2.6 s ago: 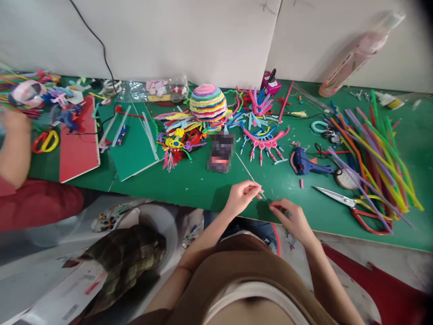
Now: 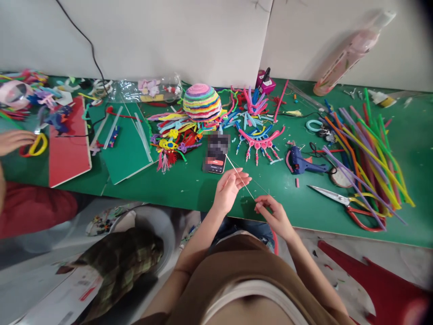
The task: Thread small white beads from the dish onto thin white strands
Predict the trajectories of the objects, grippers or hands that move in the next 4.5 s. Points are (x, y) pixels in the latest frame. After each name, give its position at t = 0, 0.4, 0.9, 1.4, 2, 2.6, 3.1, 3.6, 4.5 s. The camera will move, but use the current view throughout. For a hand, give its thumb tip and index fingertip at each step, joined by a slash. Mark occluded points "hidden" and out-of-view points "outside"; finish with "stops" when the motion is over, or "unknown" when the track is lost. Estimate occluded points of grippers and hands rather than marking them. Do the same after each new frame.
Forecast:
thin white strands: (242, 180) (239, 191) (247, 178) (254, 185) (242, 188) (235, 191) (239, 190) (244, 191) (247, 184)
small round dish of white beads: (344, 178) (344, 178) (344, 178) (344, 178) (345, 182) (277, 178) (273, 175) stops
light purple pipe cleaner: (357, 188) (357, 188) (357, 188) (357, 188) (355, 184) (304, 193) (304, 200) (344, 193) (347, 196)
left hand: (235, 175)/(241, 170) (227, 178)/(229, 178) (236, 168)/(211, 149) (248, 165)/(257, 170) (231, 167)/(238, 172) (227, 172)/(234, 178) (232, 171)/(239, 177) (233, 170)/(241, 173) (231, 172)/(234, 176)
right hand: (258, 204)/(255, 203) (255, 204)/(254, 203) (266, 206)/(262, 209) (315, 190)/(313, 188) (339, 192)/(339, 190) (278, 189)/(275, 190) (303, 202)/(306, 197) (324, 198)/(330, 194) (273, 192)/(267, 190)

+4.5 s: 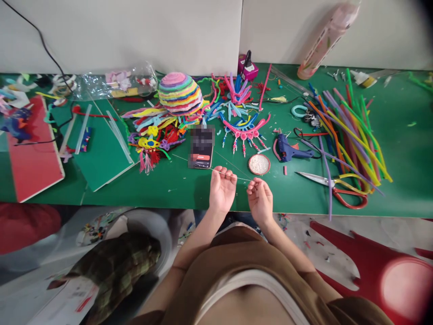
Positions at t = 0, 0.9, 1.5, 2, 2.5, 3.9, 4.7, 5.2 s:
thin white strands: (233, 177) (241, 188) (244, 180) (247, 179) (247, 179) (249, 181) stops
left hand: (215, 166)/(219, 170) (225, 170)/(225, 185) (243, 181)/(246, 183) (245, 182)/(249, 180) (250, 186)/(251, 178) (246, 189)/(247, 185) (241, 186)/(243, 179) (242, 184)/(241, 182)
right hand: (260, 182)/(254, 181) (264, 175)/(264, 175) (252, 168)/(251, 170) (251, 167)/(250, 169) (254, 166)/(253, 170) (252, 177)/(256, 192) (260, 171)/(260, 190) (261, 171)/(259, 188)

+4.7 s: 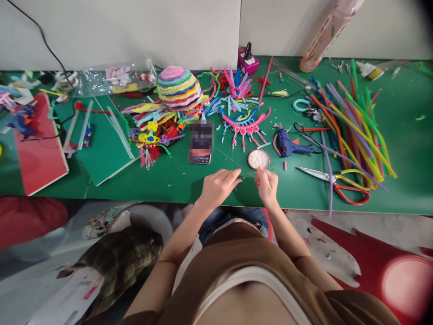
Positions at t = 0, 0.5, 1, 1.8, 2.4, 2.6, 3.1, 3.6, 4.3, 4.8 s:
thin white strands: (248, 177) (249, 177) (249, 175) (248, 185) (240, 194) (234, 163) (224, 159) (227, 161) stops
left hand: (240, 180)/(241, 173) (241, 178)/(240, 177) (244, 179)/(239, 180) (249, 189)/(249, 199) (252, 187)/(250, 190) (239, 157)/(242, 160) (226, 152)/(229, 153) (231, 158)/(234, 159) (231, 165)/(236, 168) (232, 160)/(236, 164)
right hand: (259, 166)/(259, 184) (260, 165)/(258, 183) (264, 163)/(263, 181) (257, 170)/(259, 188) (242, 168)/(249, 183) (247, 167)/(246, 169) (243, 169)/(241, 172) (236, 172)/(235, 177) (241, 184)/(241, 200) (241, 179)/(243, 194)

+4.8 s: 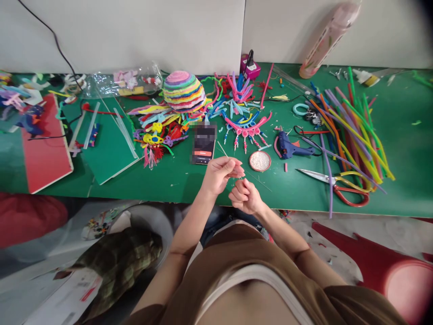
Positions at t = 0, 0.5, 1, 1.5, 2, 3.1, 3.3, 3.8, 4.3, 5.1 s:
thin white strands: (231, 162) (229, 161) (239, 167) (240, 167) (244, 167) (243, 172) stops
left hand: (236, 160)/(239, 164) (232, 154)/(235, 156) (226, 158)/(231, 159) (206, 155)/(209, 153) (246, 166)/(250, 172) (247, 172)/(246, 174) (247, 173)/(246, 176) (246, 171)/(245, 174) (248, 173)/(246, 174) (249, 176)/(247, 174)
right hand: (244, 178)/(245, 194) (244, 174)/(241, 186) (244, 167)/(245, 163) (253, 161)/(252, 163) (248, 155)/(244, 158) (248, 159)/(241, 156) (248, 159)/(240, 155) (246, 157)/(239, 150) (247, 155)/(241, 151) (250, 154)/(244, 149)

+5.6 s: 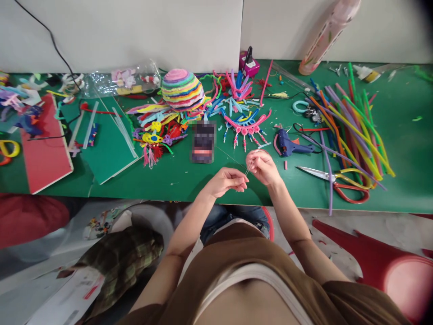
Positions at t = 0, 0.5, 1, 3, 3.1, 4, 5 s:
thin white strands: (247, 172) (248, 178) (247, 174) (254, 170) (255, 171) (246, 173) (241, 160)
scissors with red and yellow handles: (333, 178) (333, 178) (333, 178) (423, 172) (425, 172) (256, 149) (281, 146)
left hand: (247, 180)/(247, 182) (248, 186)/(248, 188) (250, 182)/(248, 183) (260, 161)/(258, 157) (261, 163)/(260, 159) (250, 175)/(246, 176) (231, 170)/(233, 177)

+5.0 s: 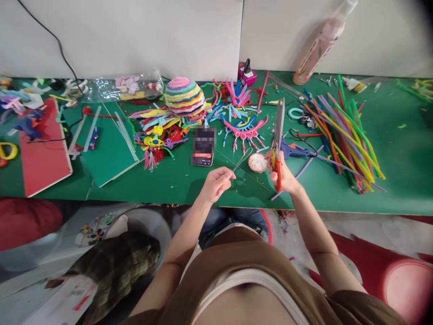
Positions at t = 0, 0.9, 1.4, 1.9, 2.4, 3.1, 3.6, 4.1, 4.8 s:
thin white strands: (240, 162) (236, 171) (237, 173) (239, 175) (237, 175) (238, 179) stops
scissors with red and yellow handles: (278, 150) (272, 170) (273, 173) (274, 174) (273, 175) stops
left hand: (231, 172)/(233, 179) (225, 178)/(224, 188) (227, 181)/(226, 190) (228, 182)/(227, 191) (225, 183)/(225, 192) (226, 187)/(223, 196) stops
right hand: (269, 176)/(263, 158) (276, 196)/(265, 164) (273, 195)/(265, 168) (272, 192)/(268, 172) (279, 206)/(268, 168) (278, 203)/(270, 169) (275, 198)/(271, 170) (272, 193)/(272, 170) (275, 197)/(271, 170)

